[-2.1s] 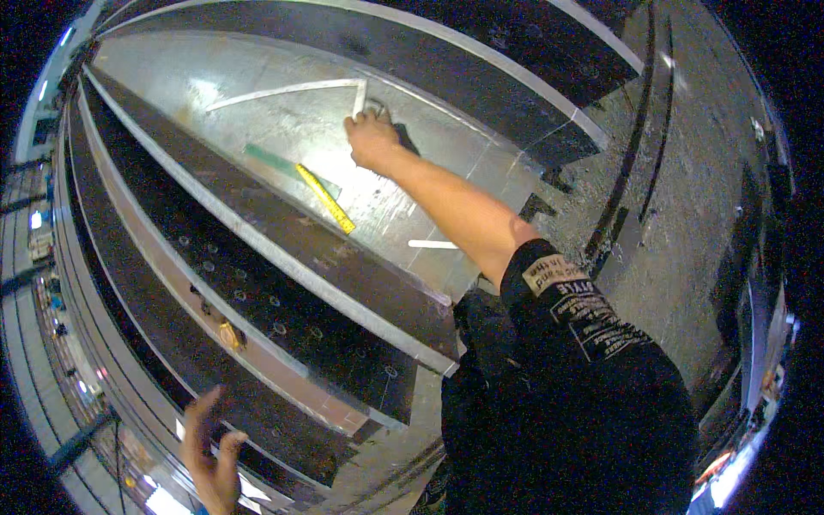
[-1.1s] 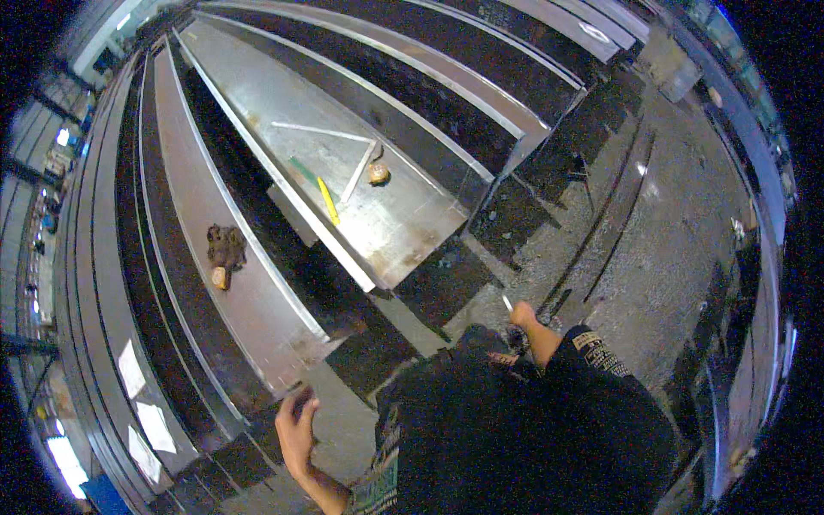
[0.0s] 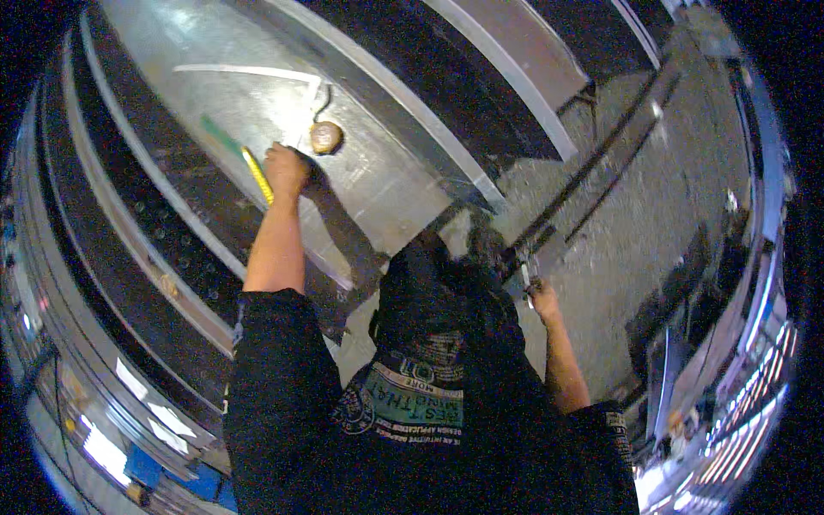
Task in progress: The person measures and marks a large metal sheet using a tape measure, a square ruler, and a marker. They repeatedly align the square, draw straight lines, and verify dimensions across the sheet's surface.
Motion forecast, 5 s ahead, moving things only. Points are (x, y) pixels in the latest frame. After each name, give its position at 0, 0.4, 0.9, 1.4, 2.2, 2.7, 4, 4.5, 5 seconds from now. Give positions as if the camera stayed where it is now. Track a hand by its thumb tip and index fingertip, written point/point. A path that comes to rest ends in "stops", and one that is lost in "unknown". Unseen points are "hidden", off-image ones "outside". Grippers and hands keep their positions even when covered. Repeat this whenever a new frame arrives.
L-shaped steel square ruler: (312, 91) (327, 100) (440, 206) (471, 261) (415, 194) (357, 272) (346, 263) (353, 261) (353, 261)
white chalk marker stick: (527, 277) (522, 297) (489, 273) (473, 287) (407, 224) (430, 251) (342, 278) stops
left hand: (302, 154)/(285, 145) (289, 160)/(287, 155) (446, 335)/(437, 320) (364, 248)/(363, 233) (381, 116)/(380, 116) (282, 188)/(296, 184) (270, 213)/(273, 209) (274, 223)/(279, 216) (276, 223)/(279, 216)
right hand: (530, 287)/(530, 287) (520, 306)/(522, 302) (467, 297)/(464, 273) (451, 303)/(443, 293) (392, 225)/(398, 225) (404, 244)/(410, 237) (337, 282)/(344, 281) stops

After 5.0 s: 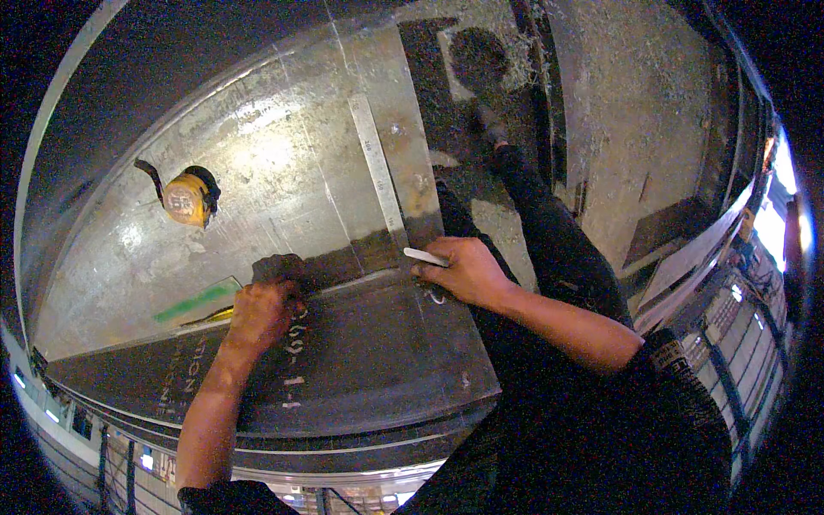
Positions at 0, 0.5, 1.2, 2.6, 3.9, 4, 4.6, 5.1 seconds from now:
L-shaped steel square ruler: (398, 237) (400, 244) (403, 248) (401, 243) (399, 249) (399, 249) (402, 249) (401, 257)
white chalk marker stick: (427, 257) (456, 258) (458, 252) (428, 257) (426, 218) (427, 205) (385, 130) (389, 177)
right hand: (419, 272)/(426, 256) (450, 273)/(457, 252) (457, 263)/(462, 247) (418, 270)/(424, 256) (456, 245)/(452, 217) (454, 236)/(452, 207) (398, 166)/(410, 144) (395, 207)/(408, 193)

